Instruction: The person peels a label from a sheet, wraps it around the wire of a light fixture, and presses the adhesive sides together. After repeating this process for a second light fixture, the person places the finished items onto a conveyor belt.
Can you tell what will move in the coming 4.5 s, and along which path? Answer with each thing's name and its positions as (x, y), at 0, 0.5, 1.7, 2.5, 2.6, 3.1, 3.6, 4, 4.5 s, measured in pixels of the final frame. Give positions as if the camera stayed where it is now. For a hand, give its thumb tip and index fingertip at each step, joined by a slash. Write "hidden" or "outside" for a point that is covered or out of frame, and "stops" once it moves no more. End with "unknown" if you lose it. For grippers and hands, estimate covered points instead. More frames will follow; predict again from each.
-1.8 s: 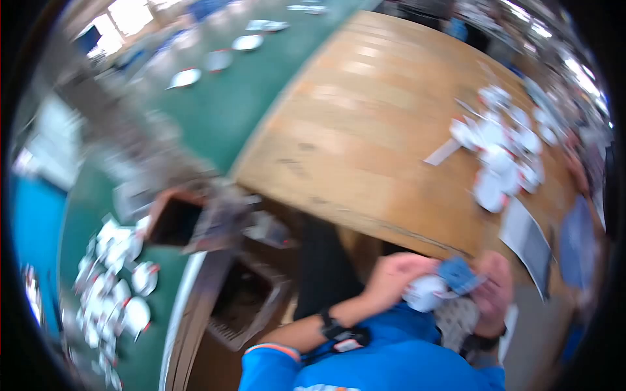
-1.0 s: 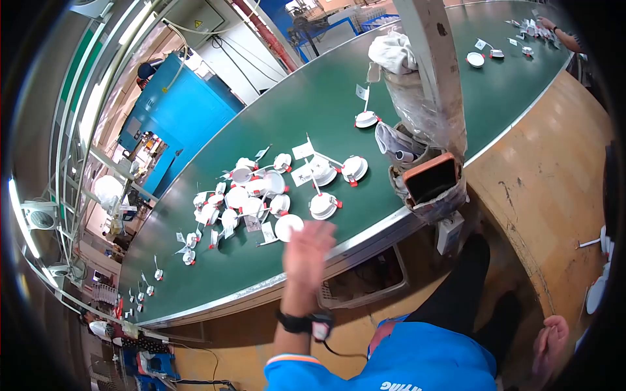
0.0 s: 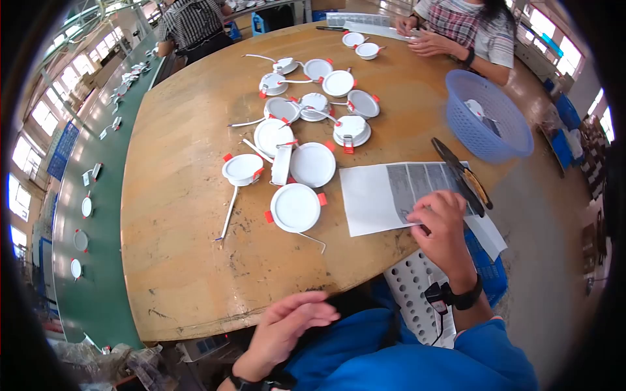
white backing sheet with grey labels: (403, 195) (379, 211) (379, 216) (379, 217) (380, 217) (380, 219) (406, 209) (388, 217) (388, 217)
silver printed adhesive label: (399, 194) (382, 207) (383, 212) (385, 216) (384, 215) (385, 215) (455, 157) (407, 219) (283, 329)
left hand: (308, 306)/(323, 296) (371, 244)/(381, 251) (381, 249)/(386, 255) (386, 253)/(390, 255) (387, 254)/(390, 257) (390, 257)/(392, 259) (385, 255)/(391, 260) (351, 324)/(372, 319) (274, 356)/(293, 349)
right hand: (419, 226)/(417, 219) (397, 245)/(398, 239) (406, 233)/(411, 228) (406, 237)/(408, 235) (405, 245)/(408, 241) (401, 249)/(404, 250) (494, 148)/(491, 146) (402, 324)/(411, 326) (298, 382)/(290, 383)

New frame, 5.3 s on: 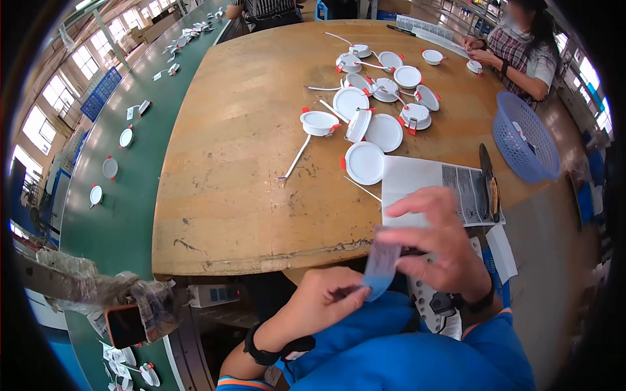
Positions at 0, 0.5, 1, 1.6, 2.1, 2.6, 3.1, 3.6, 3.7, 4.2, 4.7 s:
silver printed adhesive label: (381, 266) (387, 277) (388, 291) (397, 361) (341, 317) (330, 314) (338, 323) (344, 298) stops
white round downlight with red clips: (319, 122) (319, 122) (319, 122) (321, 329) (347, 334) (356, 336) (354, 333) stops
left hand: (366, 294)/(369, 290) (324, 232)/(333, 220) (303, 161)/(305, 159) (301, 296)/(312, 288) (338, 305)/(342, 292) (349, 306)/(354, 301) (337, 312)/(335, 300) (349, 312)/(349, 299) (349, 311)/(349, 299) (342, 303)/(347, 297) (341, 302)/(348, 297)
right hand: (398, 263)/(392, 238) (418, 288)/(418, 284) (433, 303)/(421, 286) (385, 329)/(386, 320) (359, 306)/(359, 298) (352, 294)/(349, 291) (355, 305)/(351, 299) (358, 292)/(357, 287) stops

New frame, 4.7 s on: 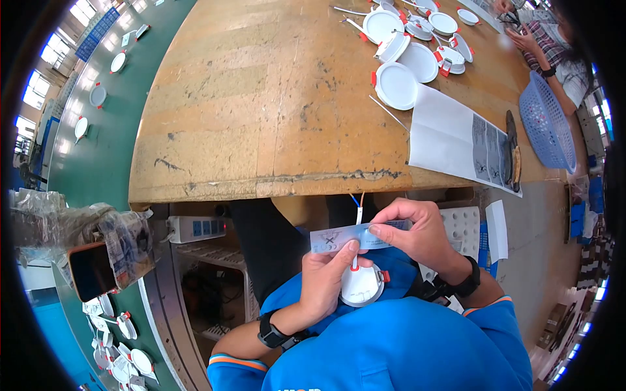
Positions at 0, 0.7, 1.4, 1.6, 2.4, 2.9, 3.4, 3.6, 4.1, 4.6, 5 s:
left hand: (353, 245)/(360, 240) (350, 245)/(355, 239) (349, 244)/(354, 239) (350, 244)/(355, 239) (351, 244)/(359, 238) (350, 244)/(358, 239) (350, 242)/(359, 239) (350, 242)/(360, 240) (349, 240)/(361, 243) (354, 239)/(367, 250) (358, 244)/(370, 253)
right hand: (376, 231)/(374, 226) (373, 232)/(371, 225) (372, 231)/(370, 224) (373, 231)/(371, 224) (373, 229)/(373, 223) (374, 230)/(372, 225) (374, 230)/(372, 225) (375, 230)/(372, 225) (377, 228)/(377, 224) (390, 219)/(387, 216) (403, 209)/(405, 189)

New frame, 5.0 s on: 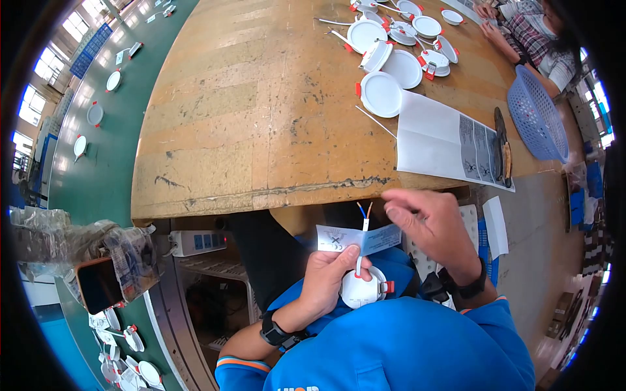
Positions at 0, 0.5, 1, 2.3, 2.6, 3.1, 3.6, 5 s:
silver printed adhesive label: (360, 240) (370, 247) (360, 216) (334, 229) (334, 236) (337, 238) (334, 239) (339, 236)
white round downlight with red clips: (363, 287) (365, 288) (334, 255) (341, 292) (343, 291) (345, 291) (343, 290) (348, 283)
left hand: (352, 248)/(364, 257) (362, 256)/(370, 245) (348, 249)/(340, 247) (326, 260)/(333, 245) (319, 261)/(329, 249) (321, 261)/(333, 252) (315, 259)/(325, 253) (347, 257)/(348, 258)
right hand: (391, 213)/(393, 194) (375, 240)/(374, 236) (390, 231)/(394, 230) (357, 238)/(355, 242) (358, 241)/(357, 245) (362, 242)/(362, 247) (359, 247)/(360, 250) (371, 239)/(366, 222)

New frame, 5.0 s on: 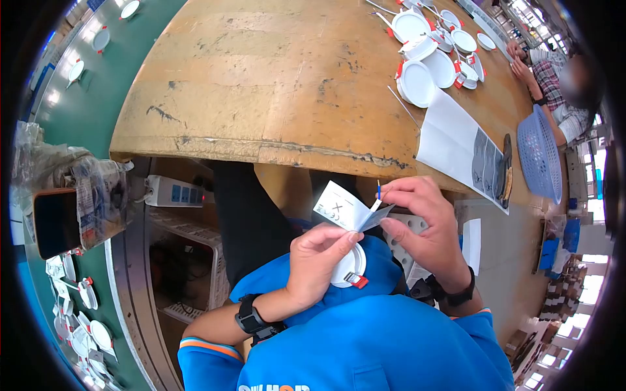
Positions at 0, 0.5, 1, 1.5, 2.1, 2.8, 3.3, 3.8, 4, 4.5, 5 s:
silver printed adhesive label: (351, 212) (350, 214) (349, 211) (349, 215) (351, 216) (352, 210) (351, 210) (366, 224) (399, 248) (388, 209) (345, 174)
white round downlight with red clips: (347, 266) (342, 263) (343, 262) (344, 262) (343, 263) (344, 264) (345, 265) (343, 271) (363, 273) (360, 260) (345, 235)
left hand: (351, 237)/(353, 239) (349, 229)/(350, 228) (350, 222)/(350, 225) (353, 224)/(353, 225) (352, 226)/(353, 225) (352, 229)/(354, 228) (352, 233)/(354, 232) (356, 245)/(358, 249) (368, 243)/(373, 243) (357, 221)/(367, 212) (329, 194)/(337, 190)
right hand: (388, 221)/(389, 202) (375, 220)/(379, 218) (368, 226)/(372, 224) (372, 230)/(376, 228) (374, 226)/(380, 224) (378, 216)/(383, 214) (379, 215)/(384, 214) (411, 215)/(406, 199) (407, 219)/(408, 213) (389, 164)/(385, 162) (381, 190)/(374, 181)

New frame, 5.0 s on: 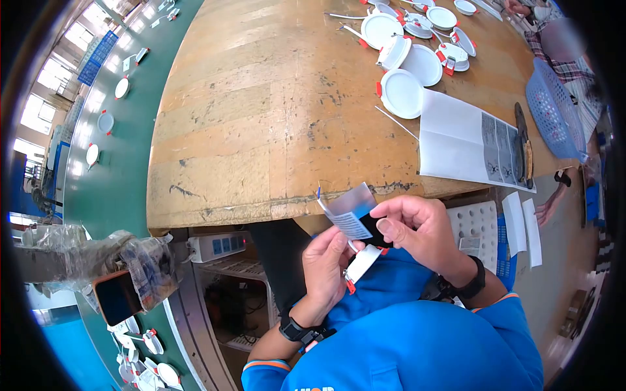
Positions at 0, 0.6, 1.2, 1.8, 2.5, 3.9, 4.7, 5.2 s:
left hand: (341, 232)/(348, 224) (343, 234)/(349, 222) (344, 239)/(351, 225) (340, 237)/(349, 229) (338, 236)/(348, 231) (339, 234)/(350, 236) (339, 236)/(349, 233) (335, 240)/(348, 240)
right hand: (379, 226)/(374, 215) (374, 239)/(375, 233) (380, 219)/(381, 223) (379, 212)/(380, 217) (380, 214)/(382, 217) (383, 215)/(384, 220) (383, 214)/(383, 218) (392, 212)/(391, 214)

